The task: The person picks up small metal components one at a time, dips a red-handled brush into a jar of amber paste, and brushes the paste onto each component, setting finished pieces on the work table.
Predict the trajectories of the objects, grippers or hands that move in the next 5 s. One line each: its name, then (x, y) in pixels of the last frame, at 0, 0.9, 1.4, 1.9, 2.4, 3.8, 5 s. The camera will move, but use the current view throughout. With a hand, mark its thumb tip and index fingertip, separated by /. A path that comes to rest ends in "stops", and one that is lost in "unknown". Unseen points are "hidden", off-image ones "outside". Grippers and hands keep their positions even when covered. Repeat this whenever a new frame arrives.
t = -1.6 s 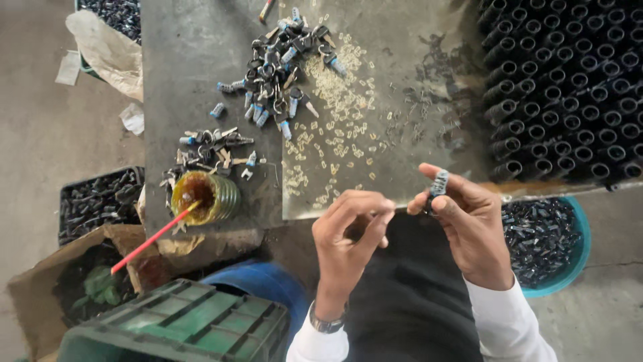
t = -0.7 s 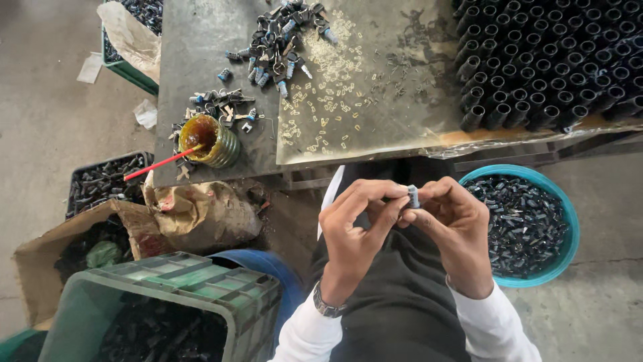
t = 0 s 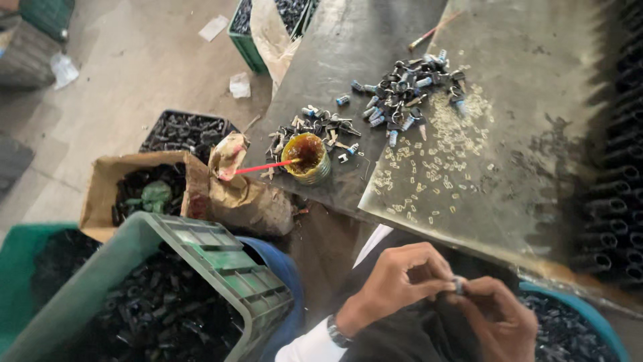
red-handled brush: (267, 167) (267, 167) (267, 167) (269, 166) (267, 172) (381, 230) (255, 162)
blue-grey lock cylinder with keys: (458, 286) (484, 291) (482, 282) (441, 267) (438, 271) (451, 264) (478, 301)
left hand: (450, 286)/(445, 279) (492, 284)/(483, 277) (465, 257)/(460, 263) (264, 163)/(264, 157) (250, 167)/(258, 167) (367, 200)/(374, 212) (343, 168)/(336, 162)
right hand: (460, 302)/(464, 292) (478, 302)/(483, 295) (473, 298)/(479, 291) (441, 278)/(440, 266) (436, 283)/(439, 276) (449, 276)/(457, 271) (477, 313)/(478, 304)

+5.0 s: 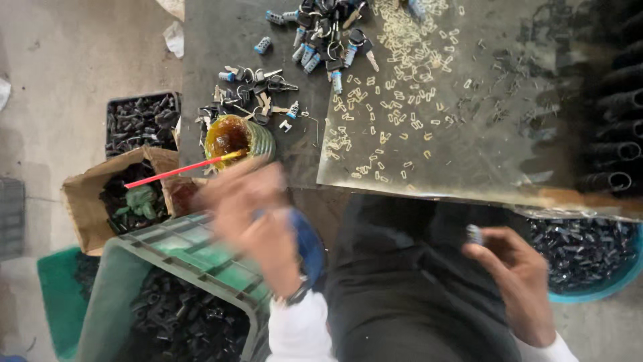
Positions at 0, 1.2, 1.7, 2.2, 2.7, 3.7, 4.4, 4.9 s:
blue-grey lock cylinder with keys: (337, 80) (444, 223) (465, 240) (456, 226) (443, 206) (435, 193) (444, 218) (454, 231)
left hand: (256, 171)/(249, 161) (447, 211)/(440, 197) (439, 154)/(452, 141) (447, 207)/(449, 176) (405, 199)/(401, 193) (379, 194)/(377, 192) (415, 224)/(416, 215) (447, 238)/(449, 228)
right hand: (475, 249)/(476, 237) (440, 230)/(421, 225) (466, 249)/(451, 236) (479, 234)/(453, 226) (446, 218)/(436, 199) (448, 196)/(419, 185) (440, 239)/(445, 225) (448, 248)/(469, 238)

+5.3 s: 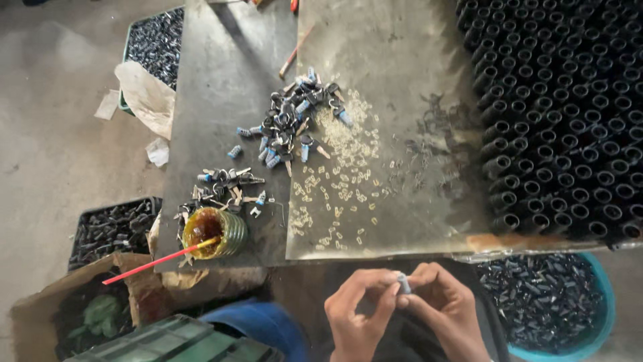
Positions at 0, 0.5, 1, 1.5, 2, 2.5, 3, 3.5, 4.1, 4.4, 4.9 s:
red-handled brush: (161, 261) (161, 261) (165, 258) (184, 283) (337, 282) (343, 279) (149, 308) (159, 265) stops
blue-grey lock cylinder with keys: (403, 284) (390, 296) (380, 302) (384, 284) (417, 276) (413, 283) (442, 278) hidden hidden hidden hidden
blue-grey lock cylinder with keys: (304, 152) (304, 152) (304, 152) (304, 152) (304, 152) (304, 152) (304, 152) (304, 152) (341, 174) (434, 310) (489, 312)
left hand: (394, 283)/(390, 277) (382, 300)/(375, 292) (166, 278)/(140, 271) (151, 297)/(159, 290) (303, 282)/(311, 276) (312, 280)/(319, 276) (120, 340)/(130, 332) (295, 216)/(288, 203) (334, 180)/(327, 174) (443, 315)/(436, 306) (435, 312)/(429, 304)
right hand: (401, 300)/(409, 287) (399, 312)/(406, 301) (386, 314)/(388, 304) (391, 296)/(386, 286) (426, 288)/(423, 283) (420, 296)/(420, 285) (450, 285)/(446, 280) (535, 271)/(537, 265) (466, 316)/(462, 308) (443, 290)/(401, 286) (475, 314)/(481, 301)

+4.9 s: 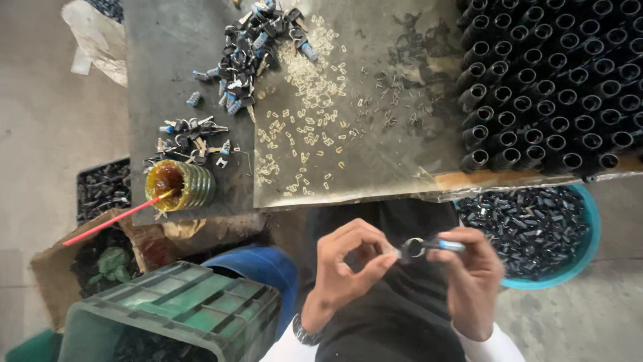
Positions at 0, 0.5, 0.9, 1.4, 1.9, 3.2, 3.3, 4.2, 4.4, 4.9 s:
blue-grey lock cylinder with keys: (448, 245) (448, 264) (433, 239) (420, 226) (406, 213) (382, 225) (382, 225) (385, 223) (385, 227) (364, 235)
left hand: (390, 248)/(383, 241) (361, 160)/(360, 136) (375, 187)/(361, 159) (345, 203)/(342, 198) (353, 218)/(352, 211) (364, 227)/(362, 219) (365, 227)/(362, 219) (371, 233)/(367, 227) (371, 236)/(364, 225) (164, 239)/(154, 235)
right hand: (435, 248)/(442, 236) (441, 273)/(448, 260) (444, 239)/(423, 243) (423, 233)/(414, 229) (413, 220)/(397, 219) (382, 237)/(394, 225) (380, 236)/(393, 228) (387, 227)/(395, 232) (388, 226)/(392, 234) (365, 242)/(372, 229)

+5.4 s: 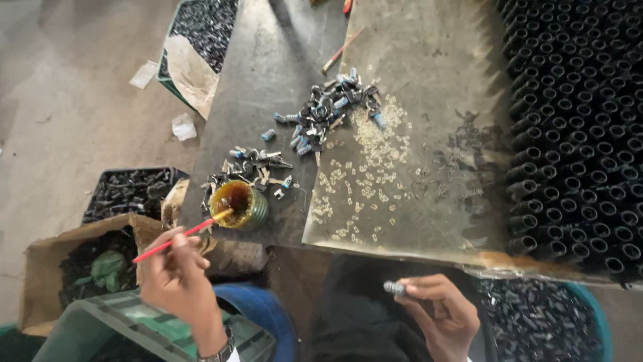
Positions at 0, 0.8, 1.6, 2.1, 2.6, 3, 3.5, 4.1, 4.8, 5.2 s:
red-handled brush: (183, 236) (342, 259) (356, 278) (347, 273) (190, 236) (182, 229) stops
blue-grey lock cylinder with keys: (395, 289) (420, 281) (430, 285) (428, 283) (458, 291) hidden hidden hidden hidden hidden
blue-grey lock cylinder with keys: hidden hidden hidden hidden hidden hidden hidden hidden (334, 178) (446, 291)
bunch of lock cylinders with keys: hidden hidden hidden hidden hidden hidden (313, 145) (358, 186) (350, 191) (350, 191)
left hand: (177, 235)/(179, 229) (317, 256)/(326, 254) (332, 276)/(338, 273) (327, 273)/(333, 267) (180, 247)/(179, 246) (313, 202)/(296, 185) (342, 132)/(306, 105) (361, 183)/(334, 167) (347, 174)/(335, 171) (458, 295)/(448, 273)
right hand: (401, 303)/(409, 291) (428, 296)/(438, 283) (435, 300)/(451, 292) (431, 295)/(446, 293) (462, 303)/(475, 303) (523, 333)/(532, 327) (549, 324)/(558, 313) (542, 316)/(554, 309) (497, 313)/(510, 305) (451, 295)/(427, 291)

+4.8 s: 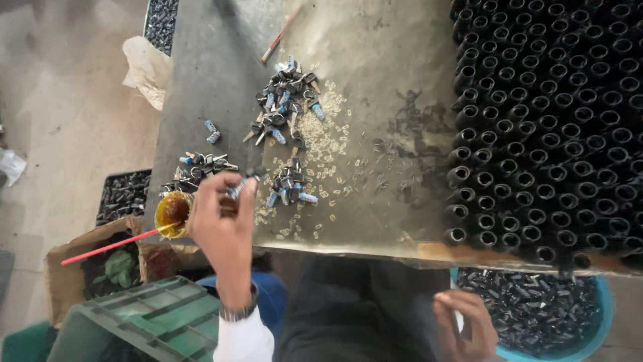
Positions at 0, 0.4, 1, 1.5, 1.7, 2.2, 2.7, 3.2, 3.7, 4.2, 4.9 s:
red-handled brush: (119, 244) (119, 244) (119, 244) (119, 244) (119, 244) (119, 244) (119, 244) (119, 244) (119, 244) (109, 245) (176, 276)
blue-grey lock cylinder with keys: (239, 188) (357, 291) (386, 295) (382, 283) (376, 283) (357, 277) (351, 283) (358, 284) (349, 275) (352, 267) (287, 271)
left hand: (253, 182)/(239, 180) (355, 300)/(347, 278) (346, 242)/(335, 213) (319, 266)/(318, 257) (316, 282)/(314, 276) (339, 283)/(337, 274) (337, 284)/(335, 275) (339, 291)/(335, 282) (163, 268)/(160, 261) (108, 243)/(112, 239) (148, 279)/(165, 272)
right hand: (437, 300)/(446, 293) (369, 293)/(355, 287) (390, 303)/(381, 295) (382, 295)/(385, 285) (382, 292)/(379, 285) (375, 283)/(370, 283) (360, 292)/(361, 286) (377, 296)/(375, 288) (357, 283)/(354, 274) (357, 274)/(355, 267) (291, 282)/(294, 274)

